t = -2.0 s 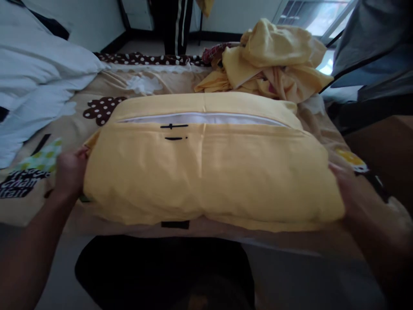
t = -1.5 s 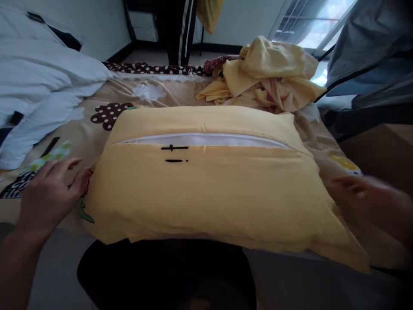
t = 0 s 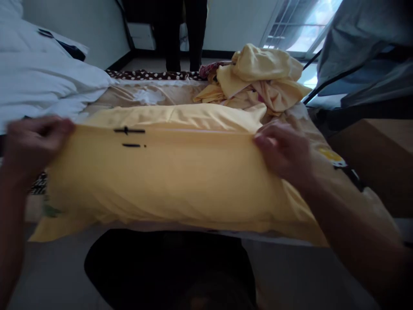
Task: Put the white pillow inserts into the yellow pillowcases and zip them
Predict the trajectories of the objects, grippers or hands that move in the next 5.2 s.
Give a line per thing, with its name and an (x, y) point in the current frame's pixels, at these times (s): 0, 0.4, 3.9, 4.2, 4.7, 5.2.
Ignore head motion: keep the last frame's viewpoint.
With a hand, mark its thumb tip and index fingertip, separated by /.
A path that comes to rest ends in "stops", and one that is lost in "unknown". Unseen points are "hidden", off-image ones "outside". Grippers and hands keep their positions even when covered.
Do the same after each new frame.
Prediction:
white pillow in yellow pillowcase: (174, 168) (180, 180) (173, 160) (172, 161) (174, 159) (171, 171)
right hand: (255, 137)/(258, 148) (226, 158)/(226, 159) (275, 114)/(265, 106) (274, 115)/(263, 108) (277, 112)/(266, 107) (274, 114)/(262, 104)

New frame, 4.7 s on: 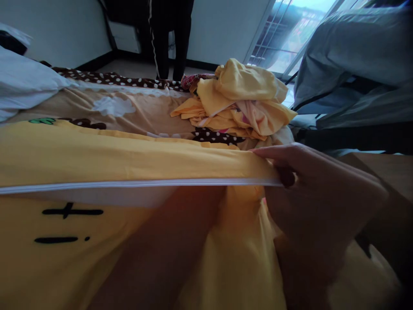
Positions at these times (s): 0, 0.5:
white pillow in yellow pillowcase: (129, 202) (96, 266)
right hand: (268, 167)/(252, 161) (265, 180)/(246, 166)

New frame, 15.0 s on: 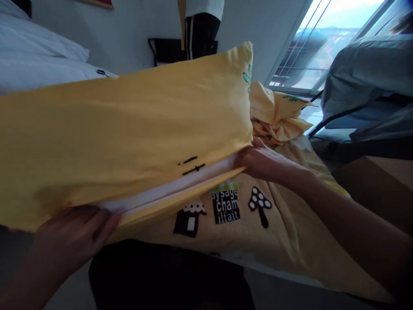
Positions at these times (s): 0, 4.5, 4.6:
white pillow in yellow pillowcase: (136, 155) (205, 186) (203, 193)
right hand: (244, 161)/(247, 169) (318, 186)/(327, 186) (289, 185)/(299, 191)

